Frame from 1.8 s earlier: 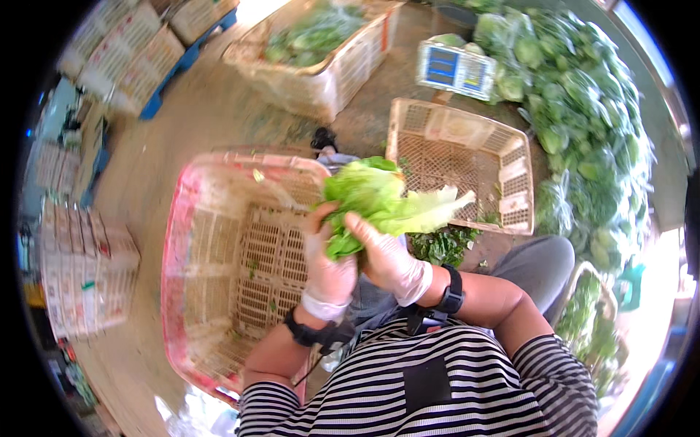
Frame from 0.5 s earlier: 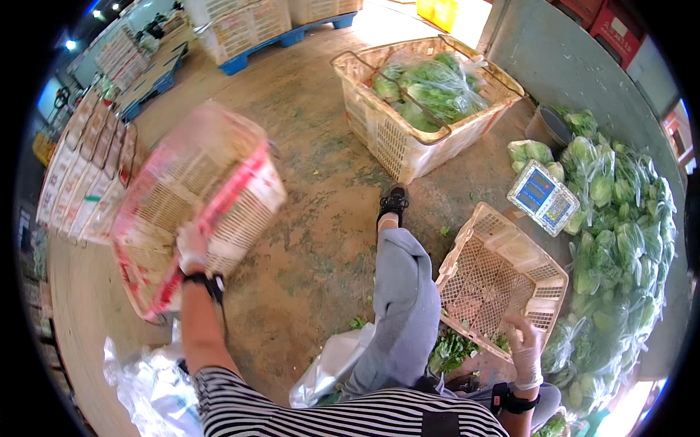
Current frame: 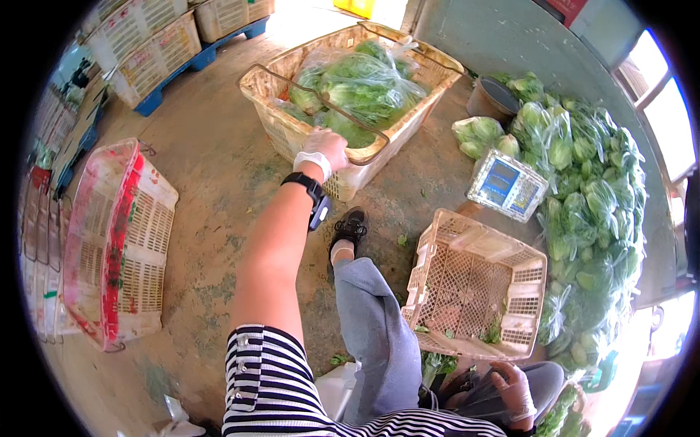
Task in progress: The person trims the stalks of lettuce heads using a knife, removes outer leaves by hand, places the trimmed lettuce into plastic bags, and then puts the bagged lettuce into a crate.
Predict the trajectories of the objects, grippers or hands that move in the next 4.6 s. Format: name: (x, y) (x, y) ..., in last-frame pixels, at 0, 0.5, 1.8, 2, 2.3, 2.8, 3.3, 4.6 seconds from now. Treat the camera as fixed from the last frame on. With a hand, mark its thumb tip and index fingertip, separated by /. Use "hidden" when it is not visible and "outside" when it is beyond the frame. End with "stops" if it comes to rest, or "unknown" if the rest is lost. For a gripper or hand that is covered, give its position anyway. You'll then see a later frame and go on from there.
large beige crate with metal handles: (350, 107) (327, 135) (225, 329) (231, 314) stops
clear plastic bag of lettuce: (359, 90) (359, 90) (359, 90) (359, 90) (359, 90) (208, 294) (220, 310) (455, 401)
left hand: (347, 161)/(338, 153) (288, 219)/(288, 217) (241, 431)/(242, 410) outside/(220, 429) outside (251, 277)/(241, 276) (219, 282)/(224, 281) outside
right hand: (492, 377)/(494, 366) (505, 393)/(508, 378) (486, 389)/(481, 377) (484, 386)/(477, 372) (471, 378)/(467, 366) (471, 383)/(468, 373) (467, 384)/(462, 375) (490, 436)/(501, 424)

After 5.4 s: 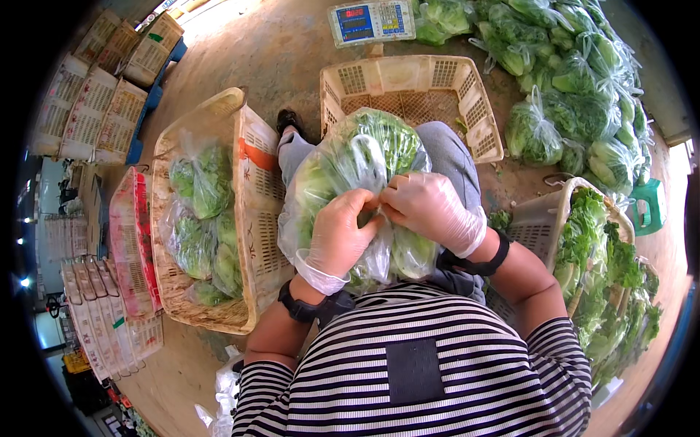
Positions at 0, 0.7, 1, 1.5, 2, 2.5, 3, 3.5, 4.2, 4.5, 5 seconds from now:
clear plastic bag of lettuce: (359, 194) (358, 189) (363, 190) (362, 189) (365, 198) (369, 194) (377, 78) (401, 108) (406, 119) (408, 119) (401, 119)
left hand: (377, 220)/(373, 203) (384, 214)/(382, 204) (387, 223)/(384, 217) (403, 210)/(399, 201) (275, 238)/(301, 220) (342, 155)/(341, 168) (239, 18)/(249, 27) (355, 143)/(347, 135) (362, 124)/(358, 89) (387, 122)/(385, 102) (406, 125)/(396, 105)
right hand: (390, 211)/(392, 203) (401, 200)/(399, 186) (416, 176)/(415, 173) (421, 178)/(418, 172) (408, 231)/(392, 184) (406, 245)/(391, 211) (505, 48)/(496, 35) (467, 121)/(463, 114) (438, 158)/(441, 157) (456, 122)/(454, 127) (446, 120)/(454, 130)

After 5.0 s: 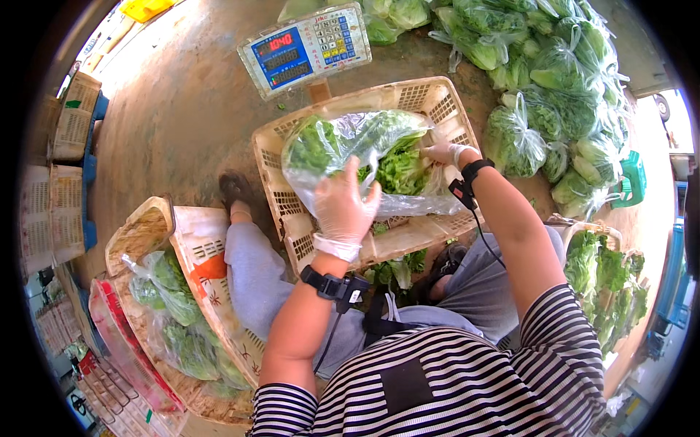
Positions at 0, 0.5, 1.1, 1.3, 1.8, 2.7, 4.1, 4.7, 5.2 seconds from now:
clear plastic bag of lettuce: (363, 160) (363, 166) (354, 144) stops
lettuce head: (400, 169) (399, 206) (608, 419) (609, 408) (594, 409) (611, 385) (613, 393) (591, 400) (611, 407)
knife with wooden handle: (567, 328) (567, 328) (567, 328) (567, 328) (594, 335) (577, 339) (589, 330) (583, 336) (610, 339)
left hand: (380, 201)/(362, 173) (389, 242)/(375, 234) (546, 310)/(560, 243) (573, 308)/(565, 276) (556, 362)/(551, 336) (560, 351)/(576, 324) (580, 330)/(580, 309) (575, 337)/(579, 327) (578, 363)/(579, 336)
right hand: (419, 152)/(427, 157) (422, 204)/(419, 168) (560, 322)/(593, 292) (591, 317)/(598, 314) (586, 335)/(585, 326) (569, 353)/(577, 351) (571, 342)/(570, 327) (563, 365)/(561, 336) (586, 365)/(587, 331)

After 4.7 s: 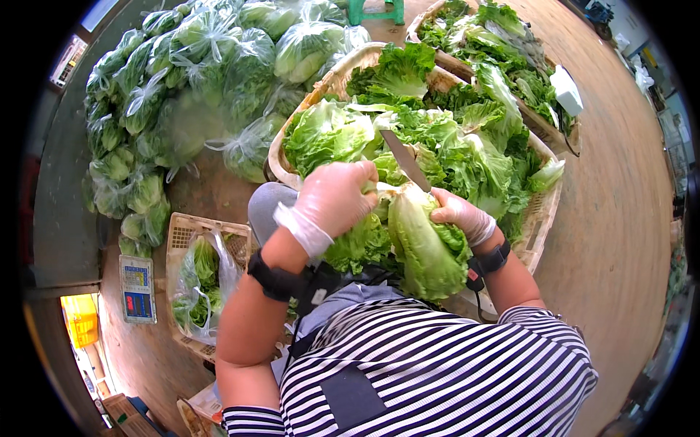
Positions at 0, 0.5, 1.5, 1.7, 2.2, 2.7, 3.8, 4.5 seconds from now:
lettuce head: (427, 243) (425, 220) (446, 225) (450, 221) (450, 198) (395, 183) (382, 204) (425, 189)
knife with wooden handle: (409, 164) (421, 116) (425, 143) (434, 136) (455, 122) (432, 120) (454, 137) (471, 135)
left hand: (373, 195)/(369, 180) (389, 215)/(387, 180) (372, 198)/(373, 189) (383, 190)/(384, 182) (378, 176)/(377, 162) (402, 184)/(391, 161) (393, 191)/(388, 167) (400, 175)/(376, 144)
right hand: (425, 217)/(402, 195) (450, 174)/(404, 154) (457, 187)/(426, 173) (463, 183)/(431, 170) (468, 167)/(442, 159) (422, 160)/(421, 144) (457, 165)/(456, 164) (442, 172)/(429, 162)

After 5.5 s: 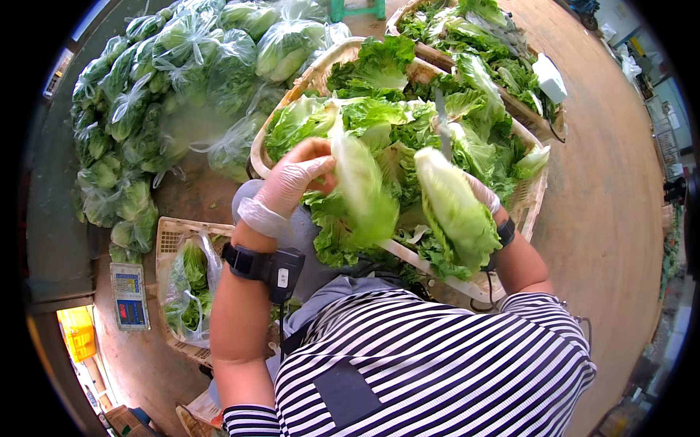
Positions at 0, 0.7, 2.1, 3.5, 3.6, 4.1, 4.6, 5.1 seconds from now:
lettuce head: (455, 210) (260, 242) (313, 245) (194, 287) (196, 296) (192, 317) (220, 282) (220, 286)
knife with wooden handle: (443, 127) (328, 115) (324, 174) (385, 148) (393, 141) (435, 92) (202, 202) (194, 228)
left hand: (339, 162)/(336, 148) (249, 244)/(274, 194) (300, 221)/(307, 218) (194, 295)/(199, 271) (195, 303)/(200, 281) (196, 313)/(200, 304) (227, 275)/(219, 272) (193, 264)/(183, 270)
right hand: (448, 175)/(421, 170) (311, 183)/(306, 165) (329, 224)/(326, 207) (399, 172)/(391, 154) (404, 166)/(400, 149) (446, 129)/(439, 128) (211, 230)/(216, 228) (198, 249)/(203, 249)

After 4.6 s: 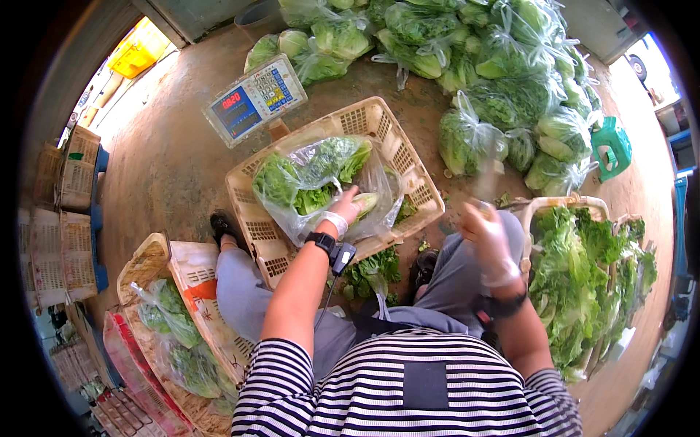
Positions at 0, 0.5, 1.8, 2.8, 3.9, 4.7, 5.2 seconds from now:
lettuce head: (343, 160) (350, 158) (520, 299) (518, 295) (515, 294) (593, 295) (586, 265)
knife with wooden handle: (486, 184) (382, 136) (564, 319) (531, 314) (543, 315) (587, 329) (600, 307)
left hand: (362, 204)/(352, 188) (349, 158)/(327, 145) (526, 313)/(543, 274) (524, 306)/(533, 286) (521, 310)/(533, 290) (540, 328)/(556, 328) (576, 304)/(576, 274)
right hand: (464, 207)/(462, 207) (365, 153)/(364, 157) (557, 319)/(563, 313) (528, 327)/(529, 326) (538, 328)/(540, 326) (578, 328)/(567, 321) (573, 313)/(588, 296)

